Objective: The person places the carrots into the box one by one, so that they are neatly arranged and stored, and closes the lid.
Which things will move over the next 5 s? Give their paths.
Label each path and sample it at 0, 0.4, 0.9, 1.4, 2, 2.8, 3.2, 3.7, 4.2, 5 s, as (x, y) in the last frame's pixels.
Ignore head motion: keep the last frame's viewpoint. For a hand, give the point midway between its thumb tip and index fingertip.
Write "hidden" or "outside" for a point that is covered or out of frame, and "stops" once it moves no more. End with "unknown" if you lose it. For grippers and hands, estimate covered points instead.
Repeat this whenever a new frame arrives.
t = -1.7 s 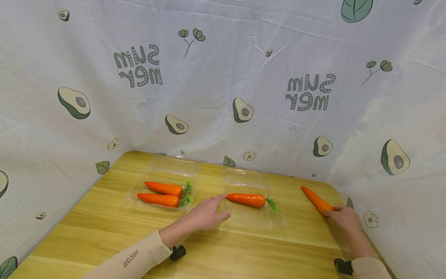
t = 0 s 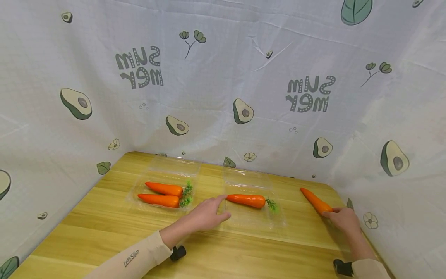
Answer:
orange carrot with green top: (318, 203) (318, 203) (313, 199) (308, 195) (301, 192) (291, 188) (285, 188) (278, 192) (271, 197) (256, 206)
right hand: (338, 214) (337, 214) (333, 209) (329, 204) (322, 199) (312, 195) (308, 196) (300, 198) (292, 203) (277, 209)

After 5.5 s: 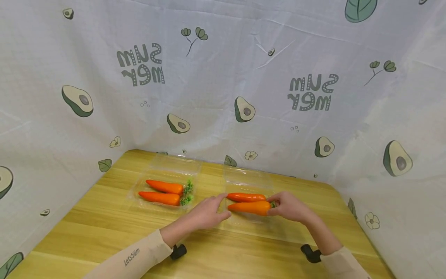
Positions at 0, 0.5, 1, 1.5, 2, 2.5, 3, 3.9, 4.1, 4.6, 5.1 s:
orange carrot with green top: (252, 208) (249, 209) (248, 212) (246, 211) (237, 208) stops
left hand: (238, 205) (238, 205) (238, 205) (238, 205) (238, 204) (236, 194) (218, 181) (186, 165) (181, 163) (170, 159) (162, 159)
right hand: (273, 211) (272, 214) (272, 221) (267, 217) (263, 208) (256, 196) (244, 189) (229, 178) (226, 175) (220, 170) (215, 170)

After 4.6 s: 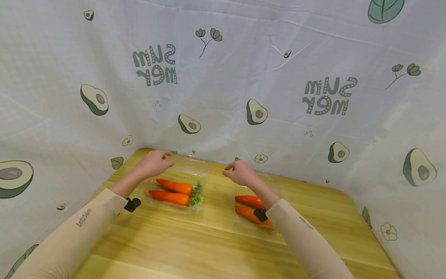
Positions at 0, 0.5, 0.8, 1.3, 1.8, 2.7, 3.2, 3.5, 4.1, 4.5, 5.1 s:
left hand: (180, 159) (173, 159) (170, 159) (166, 163) (164, 164) (168, 166) (168, 165) (168, 165) (167, 165) (166, 165) (166, 161)
right hand: (230, 173) (225, 172) (224, 173) (222, 176) (219, 175) (217, 176) (217, 176) (217, 176) (218, 174) stops

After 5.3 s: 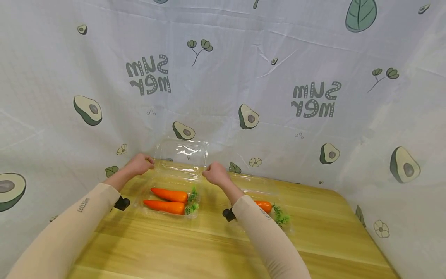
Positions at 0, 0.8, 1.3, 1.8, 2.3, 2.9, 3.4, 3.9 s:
clear plastic clamshell box: (172, 184) (171, 185) (171, 186) (170, 187) (170, 189) (169, 191) stops
left hand: (161, 167) (160, 159) (159, 157) (156, 159) (153, 163) (149, 170) (147, 174) (146, 179)
right hand: (215, 176) (212, 179) (210, 178) (208, 179) (208, 181) (208, 184) (207, 187) (207, 189)

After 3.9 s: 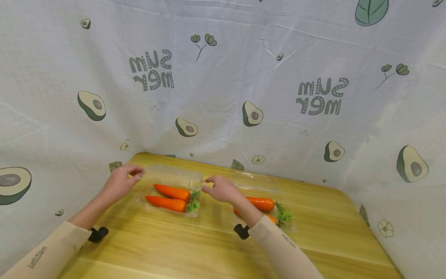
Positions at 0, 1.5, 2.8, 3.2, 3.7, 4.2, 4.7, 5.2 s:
left hand: (149, 175) (147, 185) (145, 205) stops
right hand: (210, 186) (210, 193) (210, 193) (210, 193) (210, 196) (208, 204) (203, 218) (198, 218)

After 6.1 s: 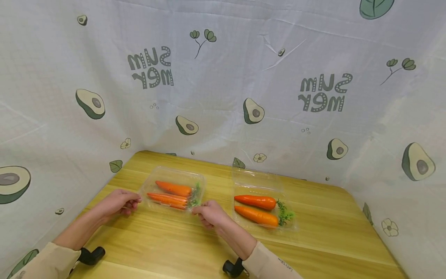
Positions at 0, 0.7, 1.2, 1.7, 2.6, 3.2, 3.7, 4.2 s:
left hand: (148, 202) (144, 191) (154, 181) (177, 184) (217, 191) (239, 190) (248, 183) (249, 179)
right hand: (199, 216) (200, 214) (209, 219) (219, 215) (244, 206) (263, 197) (275, 192) (282, 188)

